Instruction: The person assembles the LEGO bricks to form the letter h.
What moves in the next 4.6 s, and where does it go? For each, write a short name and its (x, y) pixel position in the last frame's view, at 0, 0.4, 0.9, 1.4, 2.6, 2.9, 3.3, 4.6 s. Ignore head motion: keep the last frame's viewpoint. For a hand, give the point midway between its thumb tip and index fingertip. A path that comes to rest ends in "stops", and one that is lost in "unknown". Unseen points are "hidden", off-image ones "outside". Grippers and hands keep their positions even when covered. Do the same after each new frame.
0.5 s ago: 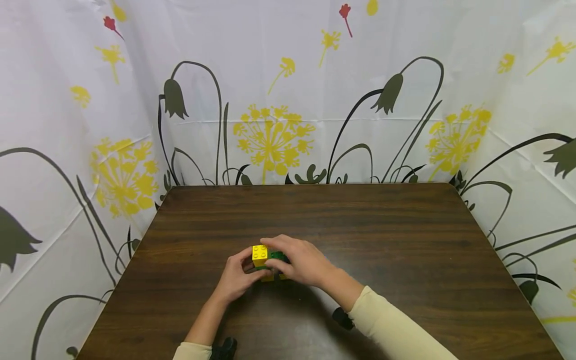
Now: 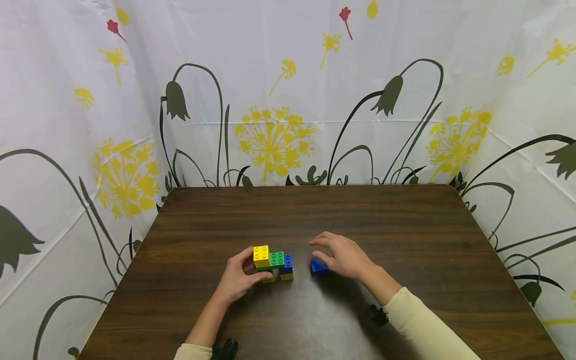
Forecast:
blue square LEGO brick: (318, 266) (320, 266) (319, 264) (314, 244) (258, 243) (256, 246) stops
right hand: (299, 249) (307, 264) (310, 261) (303, 242) (245, 239) (243, 243) stops

